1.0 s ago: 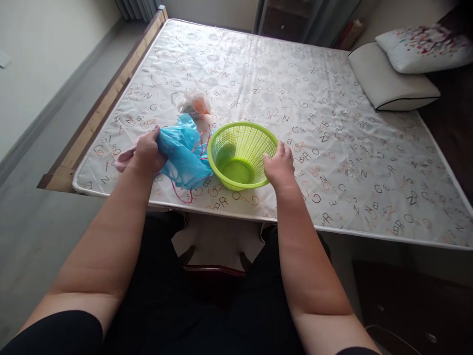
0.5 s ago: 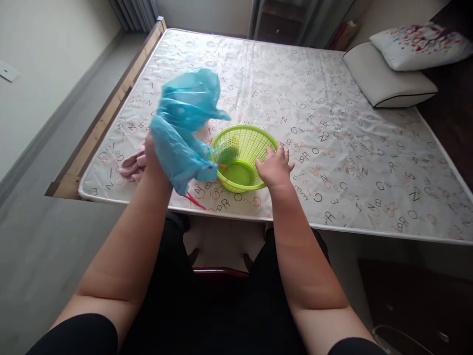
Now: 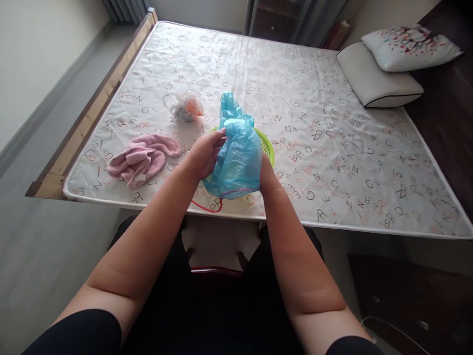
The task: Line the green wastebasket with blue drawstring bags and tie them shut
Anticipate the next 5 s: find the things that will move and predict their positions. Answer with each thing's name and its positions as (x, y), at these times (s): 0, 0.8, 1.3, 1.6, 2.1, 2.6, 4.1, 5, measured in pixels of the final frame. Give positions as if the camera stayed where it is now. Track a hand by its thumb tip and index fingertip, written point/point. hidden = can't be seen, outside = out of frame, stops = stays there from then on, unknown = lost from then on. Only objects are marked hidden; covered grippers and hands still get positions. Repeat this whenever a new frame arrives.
blue drawstring bag: (235, 153) (244, 168) (236, 157) (246, 156) (238, 148) (243, 153) (236, 145) (233, 168)
left hand: (223, 130)/(232, 134) (239, 175)/(240, 163) (225, 140)/(229, 141) (234, 168)/(235, 153) (199, 131)/(198, 130) (223, 151)/(224, 131) (189, 113)/(186, 130) (197, 163)/(198, 165)
right hand: (238, 150)/(237, 159) (265, 149)/(262, 139) (244, 160)/(245, 150) (267, 144)/(262, 142) (286, 135)/(292, 136) (272, 130)/(274, 135) (300, 129)/(288, 135) (269, 153)/(268, 157)

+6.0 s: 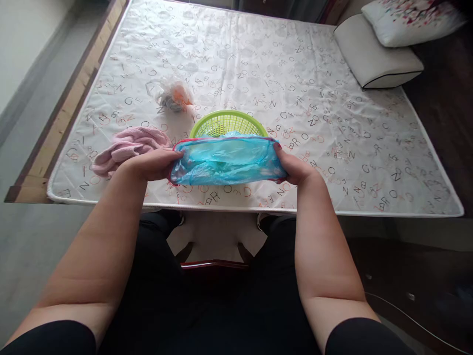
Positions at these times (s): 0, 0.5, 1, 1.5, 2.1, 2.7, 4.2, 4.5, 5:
green plastic wastebasket: (228, 144) (228, 144) (228, 144) (230, 164) (227, 176) (230, 162) (251, 176) (249, 159) (250, 156)
blue drawstring bag: (228, 161) (227, 155) (228, 164) (228, 168) (226, 177) (228, 163) (253, 175) (249, 159) (247, 155)
left hand: (186, 152)/(189, 157) (178, 138)/(175, 136) (191, 142)/(190, 137) (194, 136)/(196, 136) (207, 150)/(201, 150) (199, 137)/(195, 138) (219, 168)/(228, 156) (216, 160)/(218, 150) (217, 159)/(217, 150)
right hand: (272, 138)/(260, 154) (278, 132)/(277, 138) (262, 139)/(271, 141) (262, 144)/(266, 145) unknown

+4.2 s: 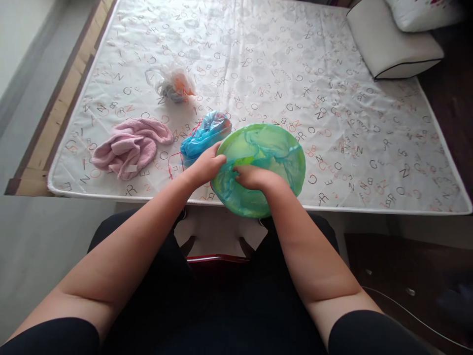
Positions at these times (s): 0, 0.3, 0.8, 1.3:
green plastic wastebasket: (259, 170) (256, 151) (256, 149) (256, 144)
blue drawstring bag: (259, 170) (254, 152) (253, 148) (253, 144)
left hand: (223, 161)/(233, 149) (220, 153)/(222, 143) stops
right hand: (234, 178)/(230, 176) (249, 146)/(247, 140) (257, 140)/(251, 141) (225, 154)/(222, 161)

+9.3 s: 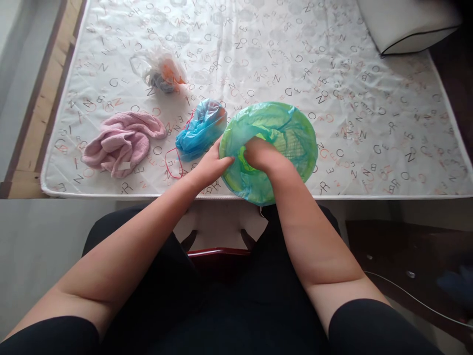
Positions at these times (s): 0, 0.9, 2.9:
green plastic wastebasket: (268, 153) (273, 159) (275, 164)
blue drawstring bag: (268, 153) (273, 159) (274, 164)
left hand: (233, 159)/(233, 135) (238, 166)/(243, 137) (233, 167)/(244, 142)

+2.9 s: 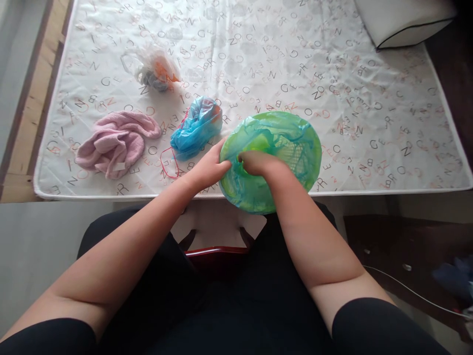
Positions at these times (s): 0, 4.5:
green plastic wastebasket: (271, 162) (229, 141)
blue drawstring bag: (269, 162) (228, 144)
left hand: (228, 166)/(238, 140) (188, 139)/(185, 132)

